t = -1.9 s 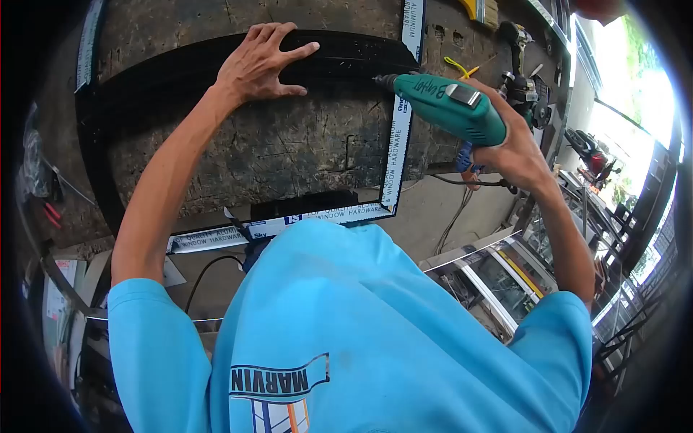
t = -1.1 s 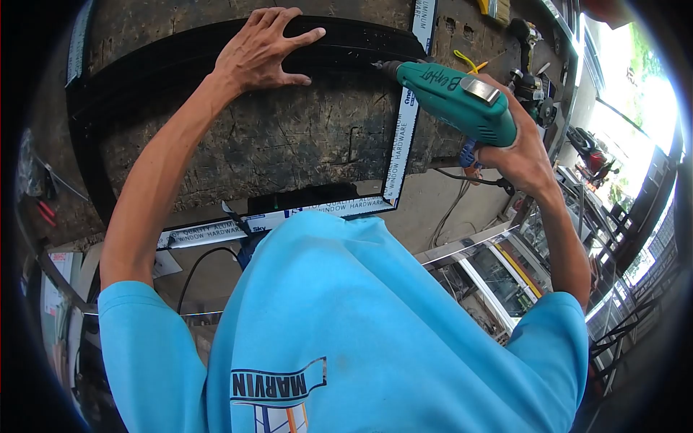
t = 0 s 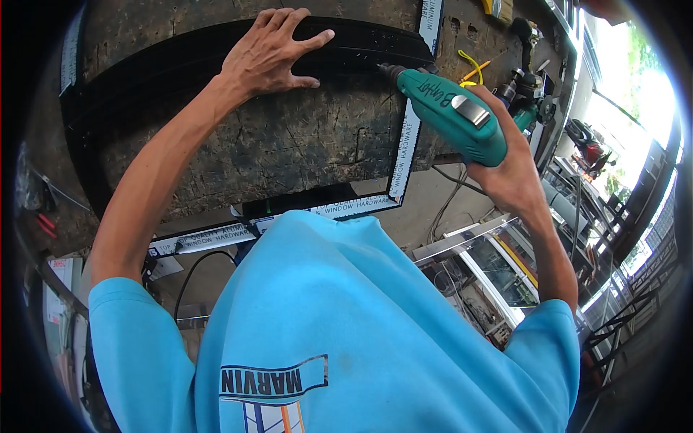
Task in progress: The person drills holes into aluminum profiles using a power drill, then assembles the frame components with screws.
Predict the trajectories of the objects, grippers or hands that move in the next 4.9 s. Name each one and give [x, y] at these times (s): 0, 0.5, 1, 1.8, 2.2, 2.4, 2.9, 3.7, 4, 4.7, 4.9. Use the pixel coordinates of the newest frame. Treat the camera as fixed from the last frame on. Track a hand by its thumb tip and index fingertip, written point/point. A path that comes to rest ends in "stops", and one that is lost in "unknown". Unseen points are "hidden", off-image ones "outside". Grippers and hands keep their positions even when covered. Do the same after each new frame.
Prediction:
green power drill: [453, 111] [450, 108] [452, 101] [67, 189] [66, 180] [69, 178] [64, 181] [70, 173] [71, 177] [71, 174] [69, 171]
left hand: [314, 81]/[336, 34] [313, 80]/[332, 32] [313, 87]/[328, 37] [95, 142]/[82, 91] [88, 137]/[78, 90] [88, 137]/[78, 90] [79, 160]/[71, 147] [94, 189]/[86, 161] [80, 148]/[76, 87] unknown
right hand: [475, 162]/[472, 91] [478, 160]/[466, 80] [489, 160]/[475, 78] [78, 262]/[49, 169] [67, 250]/[53, 158] [69, 245]/[56, 156] [76, 267]/[43, 165] [78, 258]/[55, 153] [76, 254]/[57, 157] [75, 252]/[57, 151] [72, 250]/[57, 148]

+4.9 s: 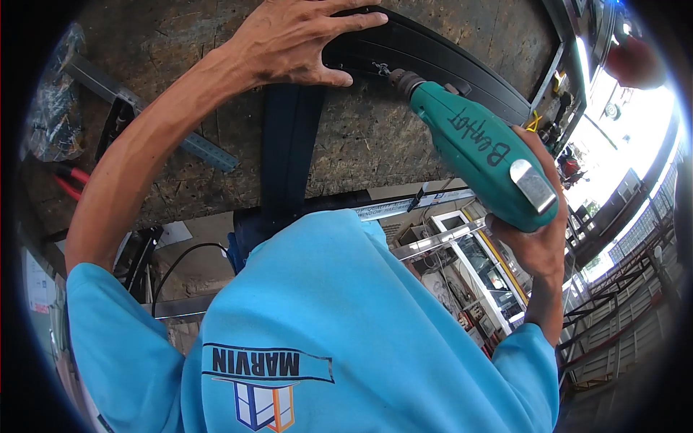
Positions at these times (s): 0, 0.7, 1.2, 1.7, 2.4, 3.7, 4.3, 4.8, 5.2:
green power drill: [482, 149] [482, 151] [461, 159] [458, 160] [472, 143] [520, 98] [517, 97] [518, 92] [512, 103]
right hand: [493, 231]/[513, 134] [494, 228]/[514, 134] [493, 221]/[502, 130] [485, 229]/[494, 136] [501, 226]/[505, 122] [546, 178]/[543, 86] [551, 175]/[542, 68] [551, 171]/[544, 63] [541, 173]/[546, 75]

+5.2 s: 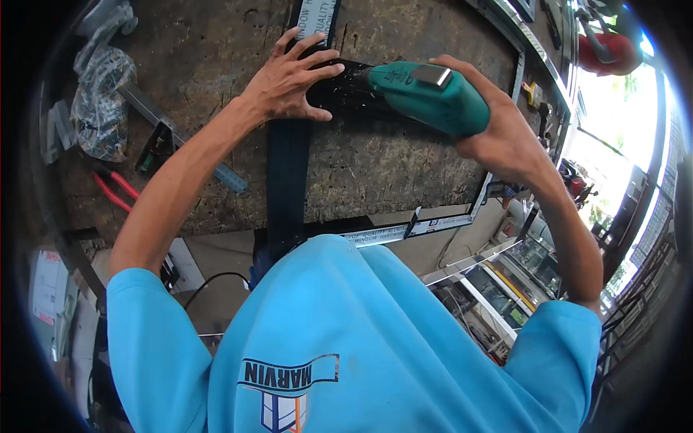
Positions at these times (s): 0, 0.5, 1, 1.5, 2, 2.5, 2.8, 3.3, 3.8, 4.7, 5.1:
green power drill: [428, 95] [540, 243] [520, 238] [529, 140] stops
black aluminum window frame: [384, 111] [384, 111] [438, 106] [432, 115] [502, 123] outside [425, 103] [179, 81] [250, 59] stops
black aluminum window frame: [357, 68] [357, 68] [357, 68] [357, 68] [357, 68] [357, 68] [357, 68] [357, 68] [405, 92] [452, 193] [463, 201]
left hand: [327, 117]/[341, 67] [328, 119]/[347, 68] [337, 209]/[310, 209] [354, 251]/[352, 225] [359, 303]/[348, 259] unknown
right hand: [465, 137]/[435, 62] [530, 290]/[550, 230] [503, 254]/[523, 238] [516, 153]/[530, 138] [533, 165]/[528, 147] [583, 153]/[580, 103] [347, 170]/[314, 98] [193, 116]/[198, 88] [442, 109]/[443, 96] [508, 211]/[509, 209] [510, 209]/[523, 201]

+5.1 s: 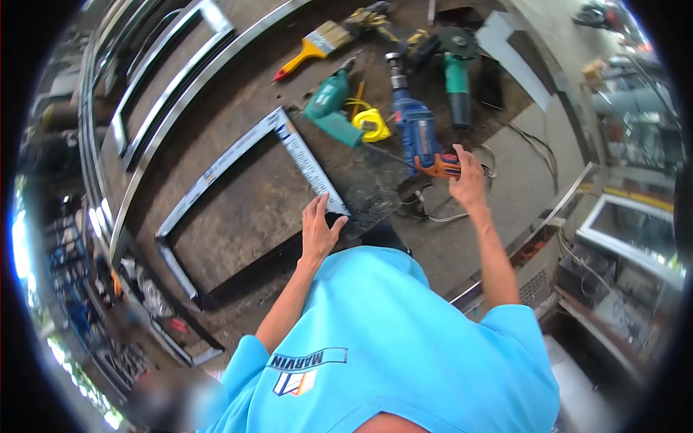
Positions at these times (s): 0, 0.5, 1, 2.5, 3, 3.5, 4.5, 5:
blue and orange drill with hole saw: [417, 132] [401, 134] [381, 138] [417, 399] [443, 358] [333, 324] [275, 236] [281, 227]
black aluminum window frame: [271, 268] [272, 261] [272, 266] [277, 257] [299, 235] [293, 250] [299, 249] [299, 249]
left hand: [345, 222]/[326, 195] [285, 264]/[271, 243] [292, 271]/[276, 247] [304, 259]/[293, 238] [302, 251]/[304, 234] [305, 257]/[296, 248] [329, 257]/[334, 274] [329, 254]/[335, 272]
right hand: [454, 178]/[458, 149] [446, 183]/[417, 136] [455, 196]/[414, 148] [405, 432]/[436, 409] [408, 416]/[441, 390] [323, 395]/[348, 379] [286, 347]/[312, 339] [292, 343]/[313, 344]

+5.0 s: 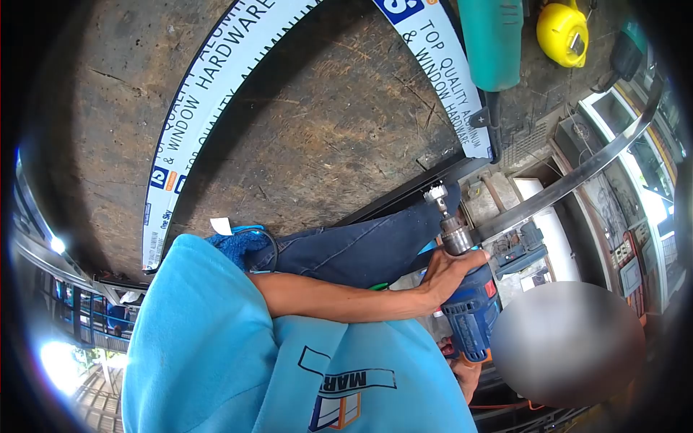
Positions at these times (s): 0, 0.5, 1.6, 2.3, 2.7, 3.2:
blue and orange drill with hole saw: [472, 305] [474, 317] [450, 324] [460, 322] stops
left hand: [484, 254]/[480, 261] [481, 246]/[483, 261] [475, 270]/[477, 277] [465, 263]/[475, 277] [465, 260]/[477, 278] [457, 258]/[475, 270]
right hand: [455, 359]/[459, 336] [468, 371]/[473, 357] [464, 353]/[443, 344] [438, 387]/[474, 336] [442, 386]/[482, 334] [446, 380]/[481, 330]

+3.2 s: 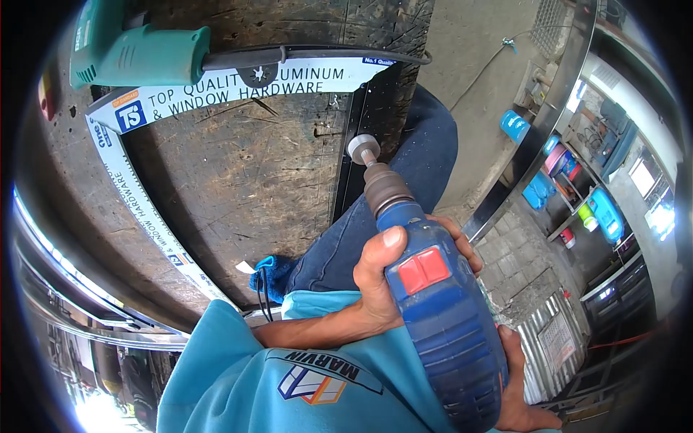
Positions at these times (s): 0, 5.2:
left hand: [371, 232]/[455, 227] [388, 239]/[454, 223]
right hand: [454, 390]/[499, 318] [466, 363]/[492, 310]

